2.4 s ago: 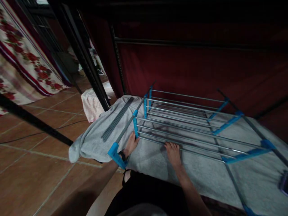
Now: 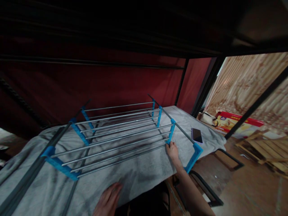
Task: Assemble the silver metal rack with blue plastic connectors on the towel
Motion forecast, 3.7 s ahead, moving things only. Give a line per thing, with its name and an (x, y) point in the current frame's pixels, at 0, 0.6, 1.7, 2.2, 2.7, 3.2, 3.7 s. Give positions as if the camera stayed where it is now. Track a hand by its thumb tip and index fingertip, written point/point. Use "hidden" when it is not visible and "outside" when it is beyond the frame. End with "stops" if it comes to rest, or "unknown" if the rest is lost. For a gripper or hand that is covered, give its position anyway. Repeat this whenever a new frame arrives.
silver metal rod: (128, 158) (126, 158) (127, 160) (127, 160) (127, 159) (122, 161) (128, 163)
left hand: (119, 191)/(125, 181) (130, 160)/(134, 156) (132, 161)/(132, 158) (132, 161)/(133, 158) (132, 161)/(133, 159) (132, 161)/(134, 158) (131, 165)/(135, 162)
right hand: (168, 145)/(169, 144) (167, 146)/(167, 147) (169, 152)/(167, 150) (169, 151)/(167, 150) (168, 152)/(166, 150) (169, 152)/(169, 149) (163, 153)/(165, 149)

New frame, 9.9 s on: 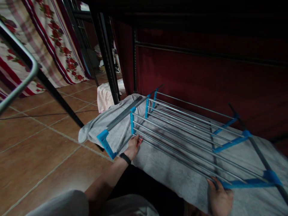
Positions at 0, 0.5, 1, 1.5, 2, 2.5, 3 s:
left hand: (139, 136)/(139, 137) (139, 135)/(138, 135) (139, 134)/(138, 136) (135, 140)/(133, 136) stops
right hand: (211, 181)/(215, 179) (210, 183)/(218, 179) (175, 164)/(175, 156) (171, 159)/(170, 155) stops

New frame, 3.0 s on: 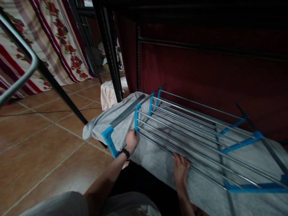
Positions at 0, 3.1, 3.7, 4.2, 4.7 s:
silver rack with blue connectors: (187, 134) (176, 124) (176, 124) (180, 130) (183, 133)
silver metal rod: (176, 156) (169, 149) (169, 149) (173, 153) (173, 154)
right hand: (174, 159)/(173, 155) (226, 189)/(228, 188) (224, 188)/(227, 188) (222, 187)/(229, 192) (220, 186)/(229, 194)

